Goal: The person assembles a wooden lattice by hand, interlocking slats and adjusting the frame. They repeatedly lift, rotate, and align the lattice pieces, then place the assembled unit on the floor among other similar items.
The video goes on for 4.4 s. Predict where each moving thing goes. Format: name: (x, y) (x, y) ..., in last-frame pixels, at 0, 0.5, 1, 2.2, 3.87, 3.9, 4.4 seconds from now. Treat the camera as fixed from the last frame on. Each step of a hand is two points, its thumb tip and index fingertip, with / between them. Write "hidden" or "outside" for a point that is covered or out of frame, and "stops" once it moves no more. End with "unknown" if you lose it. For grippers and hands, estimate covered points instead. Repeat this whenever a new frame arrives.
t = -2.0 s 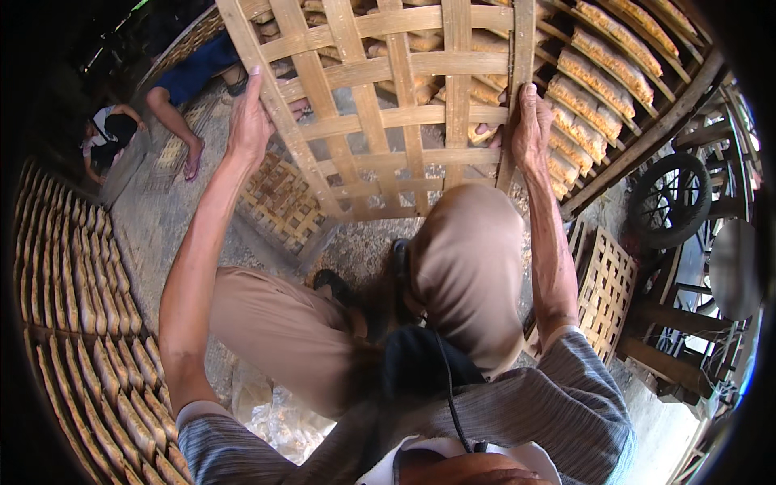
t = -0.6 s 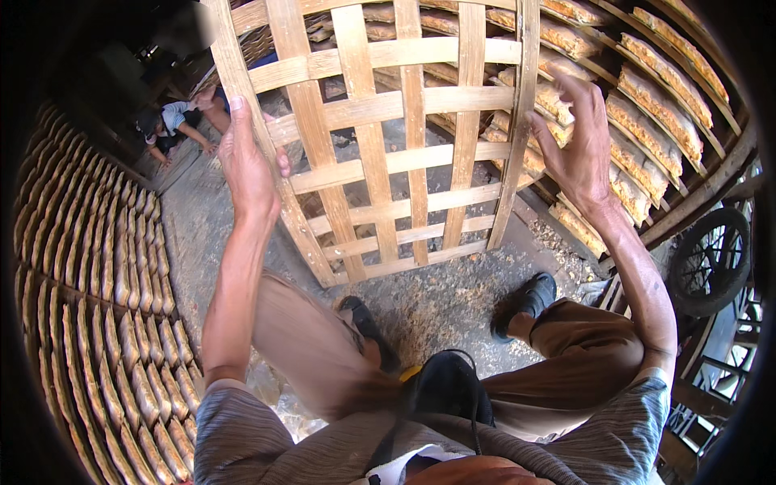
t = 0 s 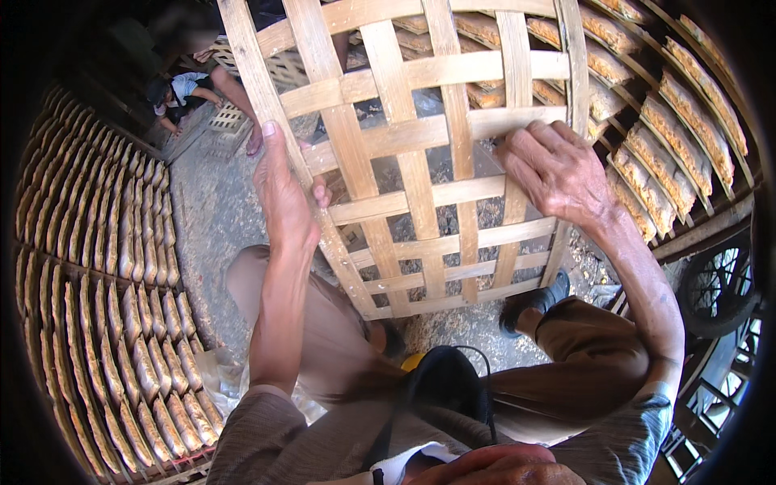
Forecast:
woven bamboo lattice tray: (418, 145) (442, 124) (454, 122) (482, 139) (426, 147) (419, 144) (444, 147)
left hand: (266, 127)/(305, 140) (262, 137)/(301, 161) (269, 136)/(306, 161) (268, 144)/(301, 165) (260, 148)/(293, 167) (256, 150)/(290, 168) (256, 140)/(293, 162)
right hand: (516, 168)/(522, 161) (578, 93)/(569, 84) (609, 95)/(594, 82) (675, 91)/(639, 85) (639, 99)/(634, 99) (639, 98)/(639, 91) (586, 112)/(568, 114)

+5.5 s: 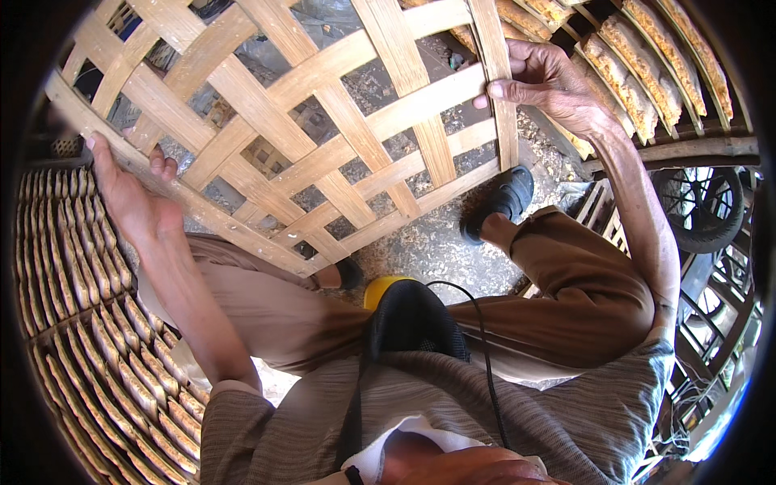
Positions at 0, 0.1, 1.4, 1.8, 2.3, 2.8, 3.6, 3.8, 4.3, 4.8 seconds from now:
woven bamboo lattice tray: (309, 115) (310, 109) (352, 22) (387, 18) (451, 105) (392, 78) (283, 39) (295, 35) (330, 57) (326, 49)
left hand: (101, 132)/(125, 120) (99, 137)/(122, 122) (97, 58)/(162, 36) (152, 9)/(218, 12) (396, 1)/(383, 16) (136, 100)/(134, 103) (120, 131)/(166, 122) (129, 107)/(173, 99) (167, 57)/(200, 79) (148, 57)/(184, 77)
right hand: (491, 87)/(472, 68) (496, 60)/(479, 67) (593, 10)/outside outside outside (556, 73)/(568, 69) (461, 12)/(451, 11) outside (495, 35)/outside (489, 20)/outside

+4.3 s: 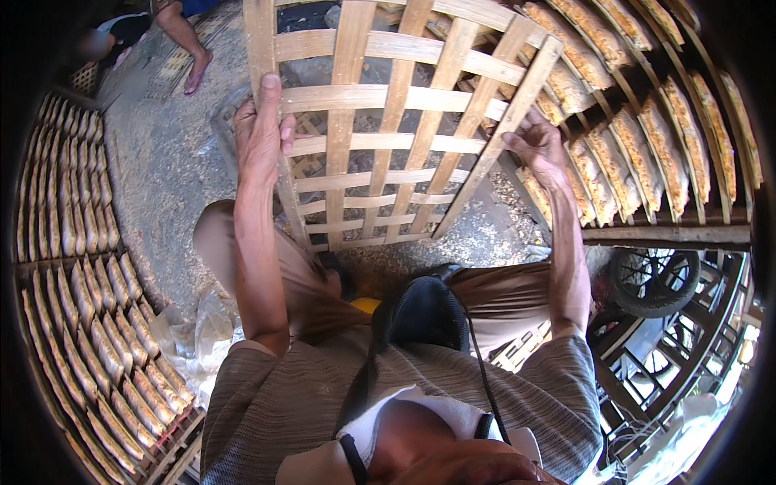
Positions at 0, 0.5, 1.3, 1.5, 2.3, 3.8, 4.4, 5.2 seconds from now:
woven bamboo lattice tray: (390, 127) (393, 124) (395, 111) (386, 114) (406, 126) (394, 103) (387, 87) (387, 83)
left hand: (272, 76)/(287, 104) (260, 69)/(279, 99) (296, 65)/(319, 97) (304, 68)/(326, 96) (349, 73)/(359, 101) (269, 71)/(304, 85) (214, 78)/(259, 66) (206, 76)/(230, 71)
right hand: (504, 135)/(506, 101) (504, 126)/(505, 97) (423, 103)/(422, 85) (419, 94)/(418, 93) (382, 85)/(384, 86) (520, 110)/(521, 113) (534, 111)/(514, 102) (517, 133)/(505, 138)

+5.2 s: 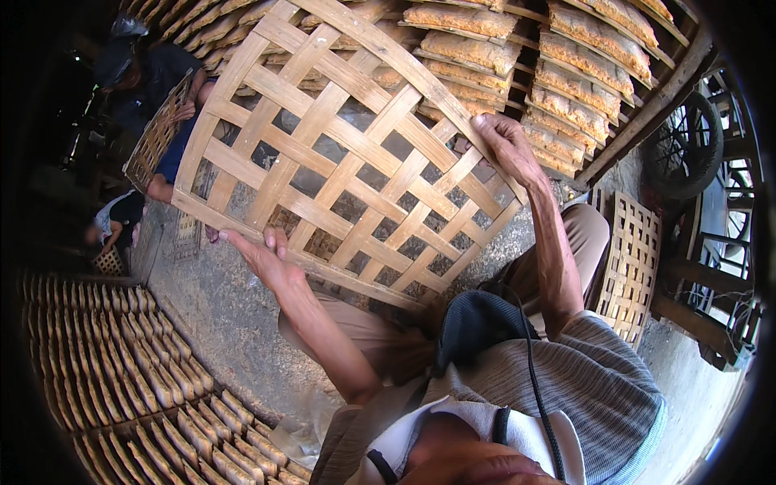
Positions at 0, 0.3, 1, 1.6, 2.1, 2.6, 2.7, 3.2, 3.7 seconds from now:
woven bamboo lattice tray: (346, 164) (341, 156) (342, 160) (338, 165) (347, 172) (351, 172) (350, 174) (337, 164) (306, 142)
left hand: (216, 234)/(233, 218) (218, 233)/(232, 214) (219, 231)/(237, 212) (218, 233)/(236, 212) (214, 235)/(230, 217) (213, 237)/(231, 218) (211, 238)/(226, 221) (204, 242)/(235, 202) (236, 225)/(274, 218)
right hand: (471, 127)/(468, 137) (462, 114)/(463, 133) (467, 107)/(456, 123) (471, 108)/(452, 125) (481, 134)/(466, 149) (481, 171)/(478, 153) (480, 177)/(477, 159) (487, 159)/(483, 146) (439, 149)/(450, 117)

